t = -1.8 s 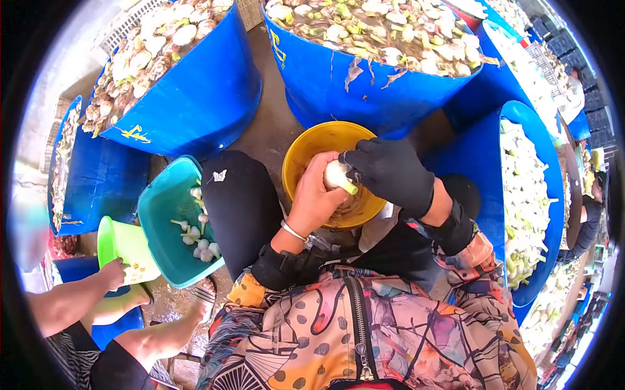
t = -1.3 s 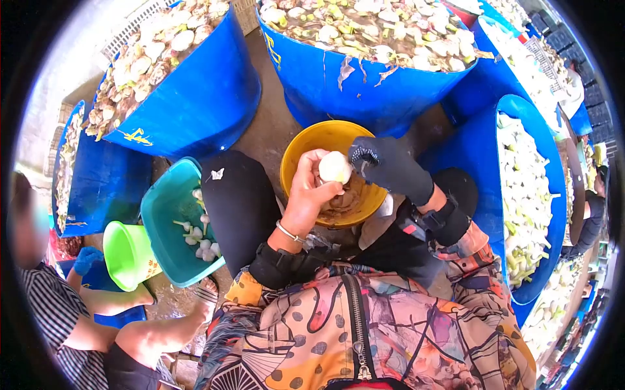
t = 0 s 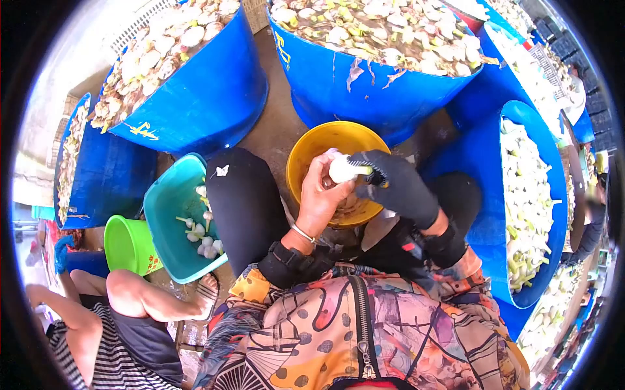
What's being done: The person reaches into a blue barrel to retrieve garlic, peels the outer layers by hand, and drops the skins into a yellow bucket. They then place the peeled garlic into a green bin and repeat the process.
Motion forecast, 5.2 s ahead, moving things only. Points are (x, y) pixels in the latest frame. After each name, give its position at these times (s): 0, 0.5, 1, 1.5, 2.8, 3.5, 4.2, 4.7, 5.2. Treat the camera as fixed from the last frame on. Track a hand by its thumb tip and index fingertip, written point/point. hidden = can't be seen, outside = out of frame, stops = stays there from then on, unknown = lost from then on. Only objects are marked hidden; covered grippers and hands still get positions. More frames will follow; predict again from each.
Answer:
white garlic bulb with green stem: (344, 169) (354, 162) (404, 134) hidden hidden hidden hidden hidden hidden
white garlic bulb with short stem: hidden hidden hidden hidden (430, 37) (331, 157) (339, 169) (338, 179) (343, 189)
left hand: (352, 182)/(340, 151) (330, 166)/(330, 170) (343, 183)/(341, 180) (368, 190)/(371, 188) (366, 179)/(366, 176) (327, 163)/(335, 147) (329, 170)/(344, 165) (325, 164)/(348, 177) (331, 166)/(361, 189)
right hand: (363, 182)/(359, 163) (373, 166)/(367, 156) (432, 134)/(415, 130) (523, 124)/(517, 106) (445, 27)/(439, 18) (363, 154)/(347, 139) (360, 165)/(348, 157) (353, 170)/(341, 157) (350, 178)/(342, 169)

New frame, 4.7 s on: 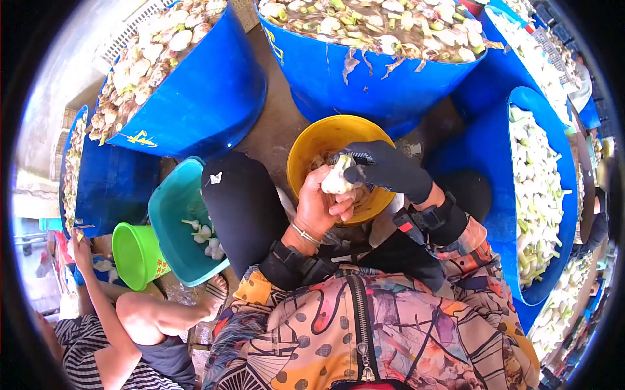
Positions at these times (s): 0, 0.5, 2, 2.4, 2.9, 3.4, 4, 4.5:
white garlic bulb with short stem: (338, 179) (343, 190) (329, 183) (343, 188) (343, 182) (339, 182) (355, 190) (344, 171)
left hand: (323, 164)/(348, 177) (330, 166)/(362, 189) (341, 186)/(332, 162) (358, 198)/(350, 173) (356, 197)/(350, 171) (350, 195)/(350, 177) (360, 207)/(366, 194) (329, 170)/(343, 163)
right hand: (353, 169)/(340, 156) (350, 178)/(342, 168) (357, 165)/(346, 145) (355, 168)/(351, 162) (370, 152)/(367, 151) (363, 179)/(360, 171) (353, 167)/(345, 161) (362, 178)/(357, 168)

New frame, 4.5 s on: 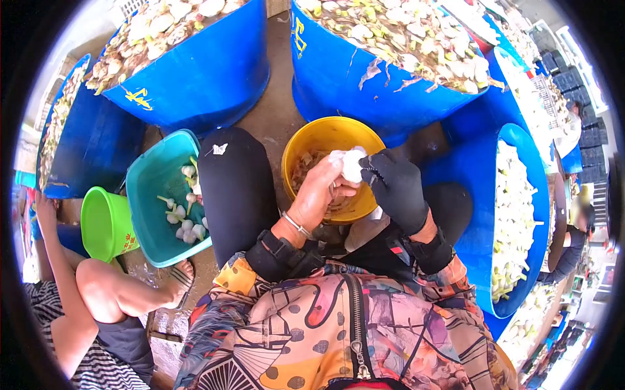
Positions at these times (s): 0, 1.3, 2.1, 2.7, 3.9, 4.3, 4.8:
white garlic bulb with short stem: (353, 165) (386, 156) (488, 154) hidden hidden hidden hidden
left hand: (341, 161)/(352, 158) (379, 185)/(366, 176) (356, 186)/(358, 185) (365, 211)/(372, 201) (395, 155)/(398, 153) (392, 162)/(393, 152) (398, 135)/(383, 97)
right hand: (370, 174)/(368, 164) (405, 157)/(401, 156) (493, 168)/(488, 155) (242, 154)/(236, 139) (507, 66)/(508, 60) (495, 78)/(496, 75) (419, 97)/(419, 85)

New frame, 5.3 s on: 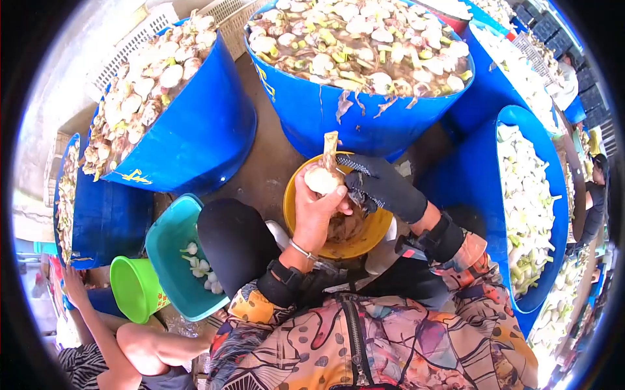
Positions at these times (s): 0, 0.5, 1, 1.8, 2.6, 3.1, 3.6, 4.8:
garlic bulb with long stem: (323, 178) (327, 185) (335, 198) (337, 211) (342, 195) (334, 225) (335, 235) (350, 212)
left hand: (342, 186)/(322, 165) (345, 194)/(329, 172) (316, 191)/(347, 194) (305, 198)/(362, 219) (347, 203)/(347, 184) (348, 241)/(327, 205) (347, 251)/(338, 217) (344, 224)/(334, 208)
right hand: (352, 181)/(339, 168) (351, 179)/(341, 171) (347, 188)/(336, 175) (350, 190)/(334, 185) (357, 157)/(347, 158) (357, 191)/(349, 179) (353, 226)/(344, 216) (373, 218)/(364, 200)

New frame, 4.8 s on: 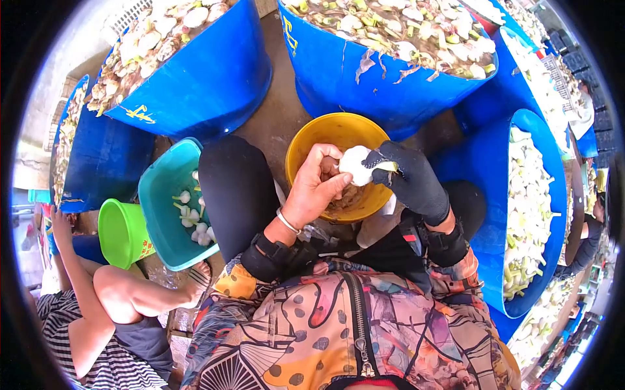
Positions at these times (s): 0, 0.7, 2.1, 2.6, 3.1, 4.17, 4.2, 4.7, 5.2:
garlic bulb with long stem: (357, 165) (364, 169) (369, 161) (364, 151) (361, 152) (359, 154) (359, 154) (372, 154) (364, 152)
left hand: (350, 176)/(342, 157) (353, 185)/(352, 181) (355, 175)/(353, 181) (358, 169)/(360, 176) (352, 171)/(355, 177) (343, 163)/(345, 167) (344, 163)/(346, 167) (350, 163)/(348, 164) (350, 166)/(351, 166)
right hand: (379, 176)/(374, 156) (379, 174)/(377, 161) (389, 141)/(385, 148) (386, 142)/(381, 146) (380, 151)/(376, 152) (378, 157)/(375, 160) (380, 156)/(377, 160) (397, 151)/(391, 150) (382, 158)/(380, 157)

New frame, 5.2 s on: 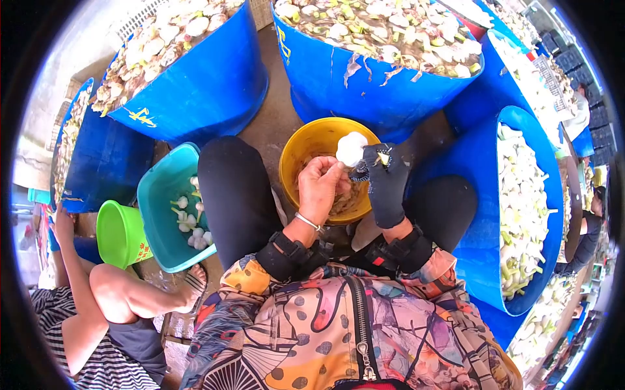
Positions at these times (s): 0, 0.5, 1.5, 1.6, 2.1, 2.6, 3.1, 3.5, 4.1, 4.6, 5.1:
garlic bulb with long stem: (352, 149) (352, 152) (493, 133) (545, 150) hidden hidden hidden hidden hidden hidden hidden
purple-tinged garlic bulb with long stem: hidden hidden hidden hidden hidden hidden (452, 41) (331, 142) (328, 145) (332, 144) (337, 158)
left hand: (339, 164)/(340, 164) (335, 163)/(334, 168) (336, 167)/(341, 165) (337, 171)/(342, 169) (352, 159)/(356, 161) (361, 140)/(365, 141) (371, 148)/(368, 131) (352, 158)/(329, 132) (339, 154)/(314, 129) (330, 156)/(340, 136) (318, 156)/(342, 162)
right hand: (369, 154)/(368, 153) (369, 156)/(366, 156) (516, 149)/(510, 142) (566, 168)/(564, 155) (490, 48)/(484, 41) (446, 39)/(436, 25) (452, 49)/(452, 26) (343, 144)/(340, 136) (345, 147)/(337, 140) (363, 133)/(350, 135) (356, 145)/(343, 131)

